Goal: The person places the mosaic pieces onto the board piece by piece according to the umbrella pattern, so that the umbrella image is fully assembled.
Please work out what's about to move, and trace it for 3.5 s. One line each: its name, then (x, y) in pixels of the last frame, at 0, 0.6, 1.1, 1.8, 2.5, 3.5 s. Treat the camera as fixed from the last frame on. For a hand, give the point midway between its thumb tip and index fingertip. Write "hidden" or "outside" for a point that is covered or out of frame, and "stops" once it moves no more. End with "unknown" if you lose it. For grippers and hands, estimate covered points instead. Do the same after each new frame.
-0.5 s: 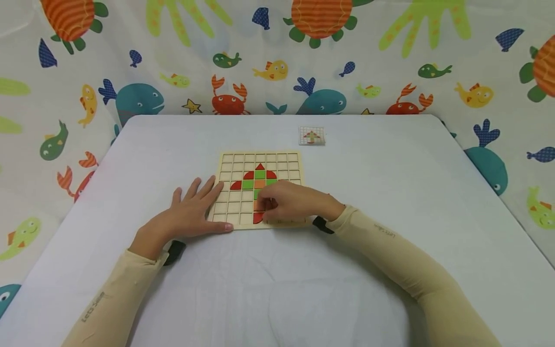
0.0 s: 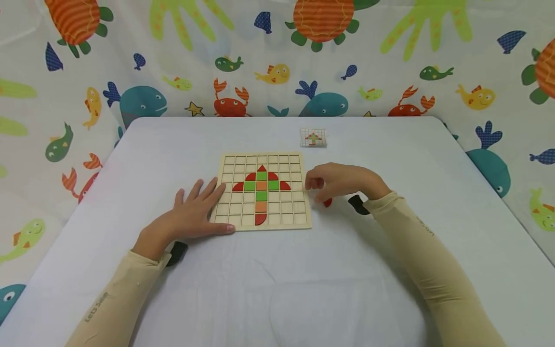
red quarter-circle mosaic piece: (328, 202) (319, 195) (320, 186) (311, 180) (280, 187) (247, 216)
right hand: (307, 198) (312, 192) (315, 190) (305, 177) (276, 184) (239, 214)

